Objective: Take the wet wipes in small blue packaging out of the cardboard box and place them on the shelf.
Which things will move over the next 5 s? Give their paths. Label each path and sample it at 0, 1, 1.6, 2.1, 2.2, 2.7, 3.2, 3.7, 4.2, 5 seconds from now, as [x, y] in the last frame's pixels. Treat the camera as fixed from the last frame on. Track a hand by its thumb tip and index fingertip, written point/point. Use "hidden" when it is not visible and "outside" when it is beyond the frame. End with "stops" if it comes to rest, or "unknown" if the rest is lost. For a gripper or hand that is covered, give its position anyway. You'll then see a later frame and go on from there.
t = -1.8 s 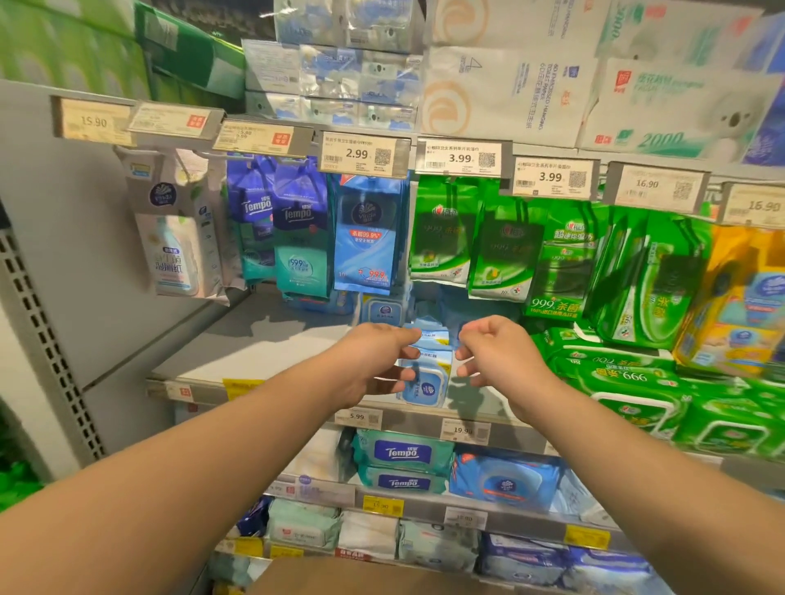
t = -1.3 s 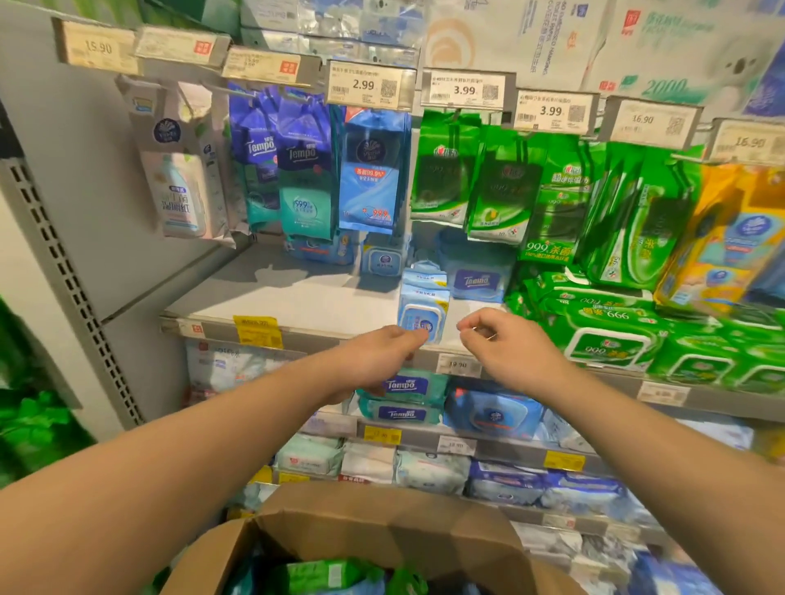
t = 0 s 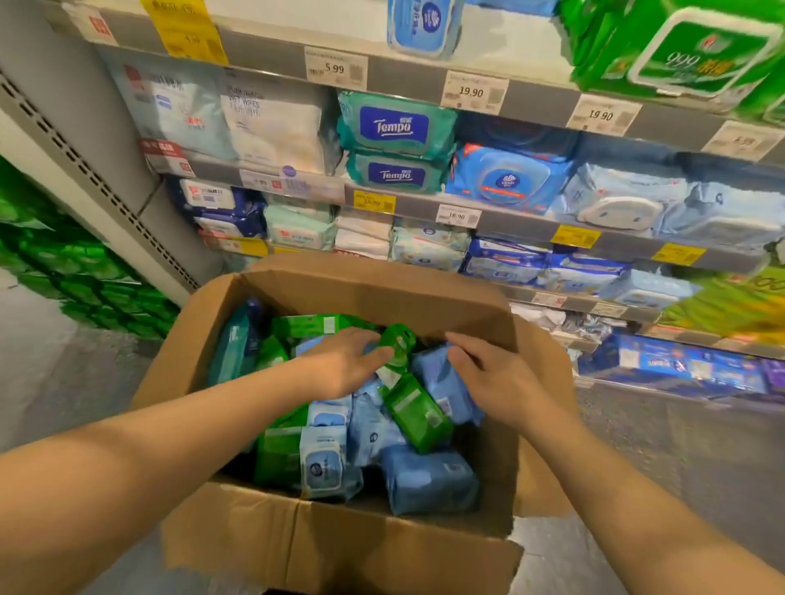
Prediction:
green 999 wet wipes pack: [417, 411] [416, 412] [412, 411] [427, 414] [430, 410] [425, 386] [426, 314] [455, 230] [497, 134] outside
left hand: [391, 346]/[378, 334] [372, 398]/[374, 408] [365, 403]/[368, 415] [396, 410]/[398, 422] [404, 406]/[408, 423] [416, 362]/[438, 393] [433, 337]/[438, 322] [453, 268]/[466, 230] [500, 183]/[508, 134] outside
right hand: [453, 349]/[446, 335] [433, 432]/[446, 423] [416, 426]/[420, 424] [436, 417]/[440, 419] [440, 415]/[445, 420] [433, 414]/[430, 396] [478, 367]/[479, 343] [531, 263]/[499, 268] [533, 205]/[517, 187] outside

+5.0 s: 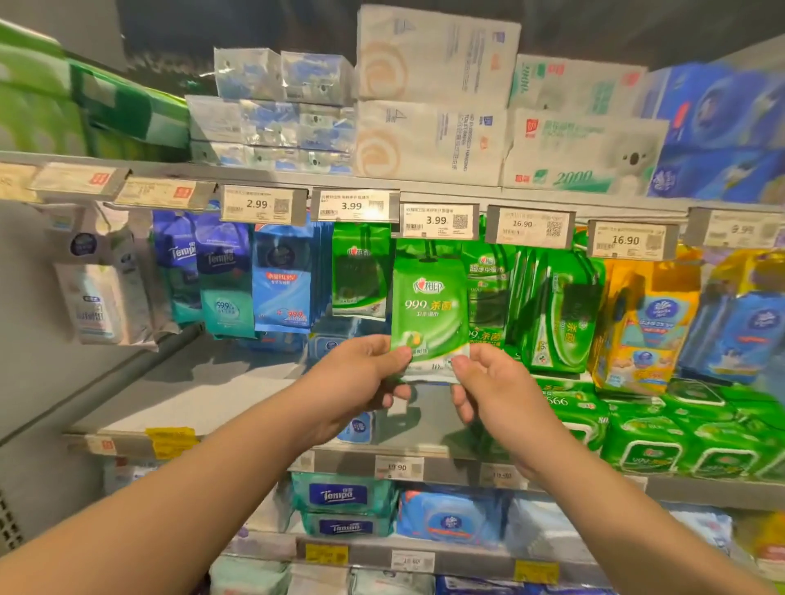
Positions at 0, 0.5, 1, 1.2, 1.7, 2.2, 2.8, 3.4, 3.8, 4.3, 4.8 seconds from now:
green 999 wet wipes pack: [430, 313] [436, 291] [433, 293] [429, 292] [426, 285] stops
left hand: [409, 355]/[418, 359] [414, 317]/[423, 322] [411, 321]/[414, 330] [410, 322]/[414, 332] [410, 318]/[409, 329] [399, 429]/[400, 452] outside outside outside outside outside
right hand: [453, 358]/[449, 372] [460, 327]/[449, 339] [455, 327]/[450, 344] [453, 326]/[446, 344] [446, 320]/[442, 331] [459, 423]/[455, 430] outside/[411, 586] outside outside outside outside

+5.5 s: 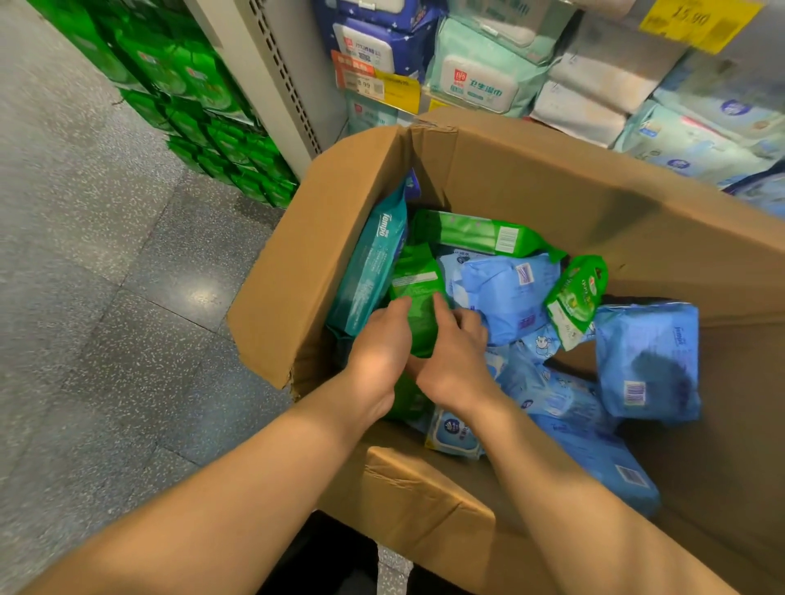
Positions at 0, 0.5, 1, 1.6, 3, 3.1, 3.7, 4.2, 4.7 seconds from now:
green 999 wet wipes pack: [418, 298] [427, 304] [571, 265] outside hidden hidden hidden hidden hidden
left hand: [409, 296]/[423, 308] [418, 300]/[437, 302] [577, 309]/[548, 306] unknown
right hand: [395, 350]/[442, 290] [438, 325]/[445, 302] [665, 301]/[616, 293] unknown

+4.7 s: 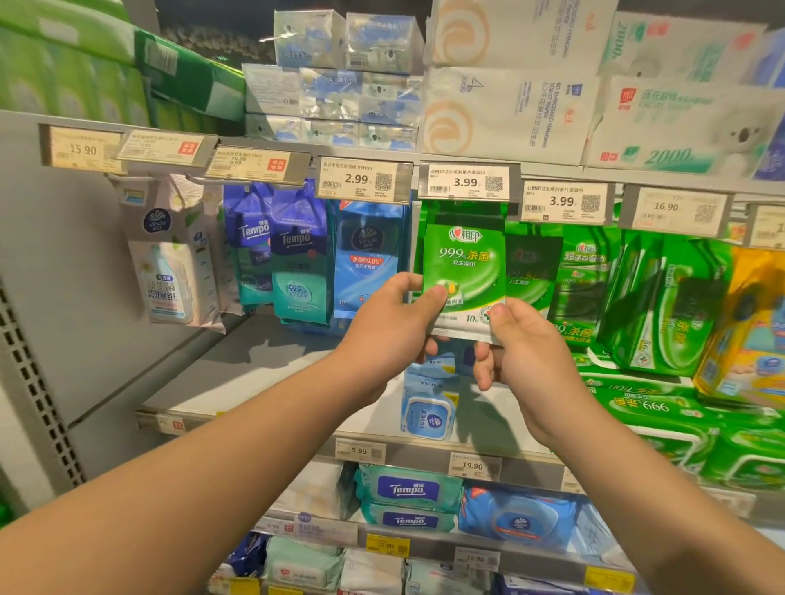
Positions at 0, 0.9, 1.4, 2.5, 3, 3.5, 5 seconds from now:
green 999 wet wipes pack: [462, 272] [446, 260] stops
left hand: [444, 282]/[434, 285] [423, 337]/[424, 359] [416, 437]/[410, 442] outside outside outside outside
right hand: [494, 304]/[479, 317] [472, 342]/[463, 357] [465, 447]/[460, 416] outside outside outside outside

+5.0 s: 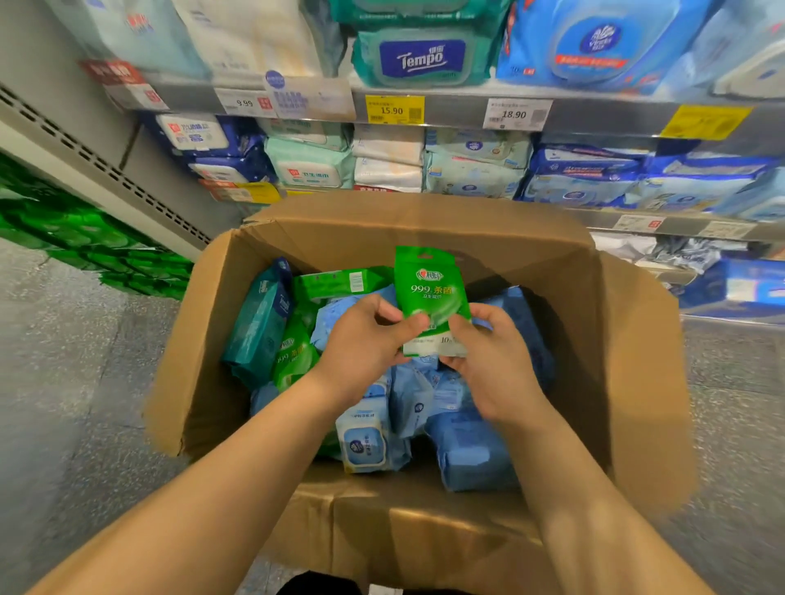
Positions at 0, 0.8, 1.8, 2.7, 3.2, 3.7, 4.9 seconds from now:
green 999 wet wipes pack: [432, 301] [426, 75] hidden hidden hidden hidden hidden
left hand: [425, 315]/[397, 322] [397, 167]/[341, 43] unknown
right hand: [450, 316]/[455, 310] [491, 106]/[482, 90] unknown

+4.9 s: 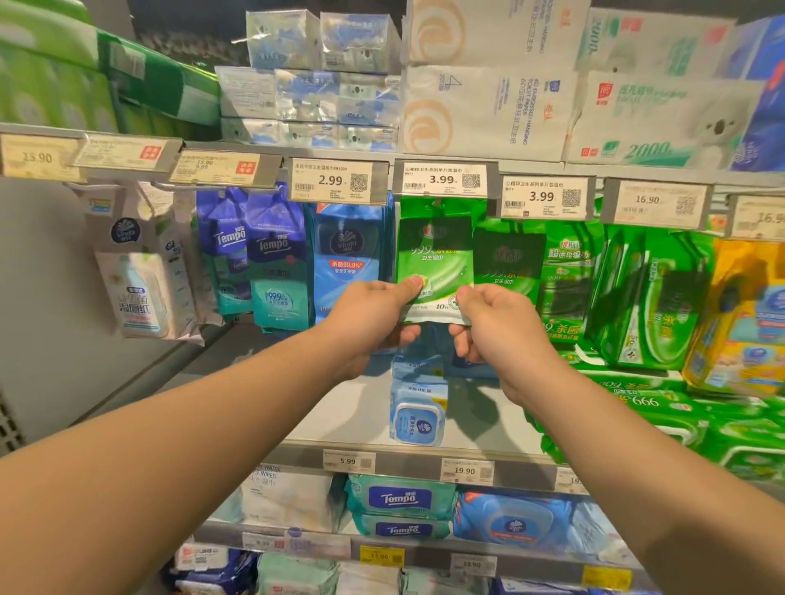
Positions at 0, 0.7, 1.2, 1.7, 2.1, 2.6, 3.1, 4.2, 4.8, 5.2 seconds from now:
left hand: [420, 274]/[415, 296] [387, 372]/[392, 398] [347, 510]/[351, 450] outside outside outside outside outside outside outside
right hand: [463, 285]/[453, 293] [457, 371]/[457, 385] [430, 491]/[436, 452] outside outside outside outside outside outside outside

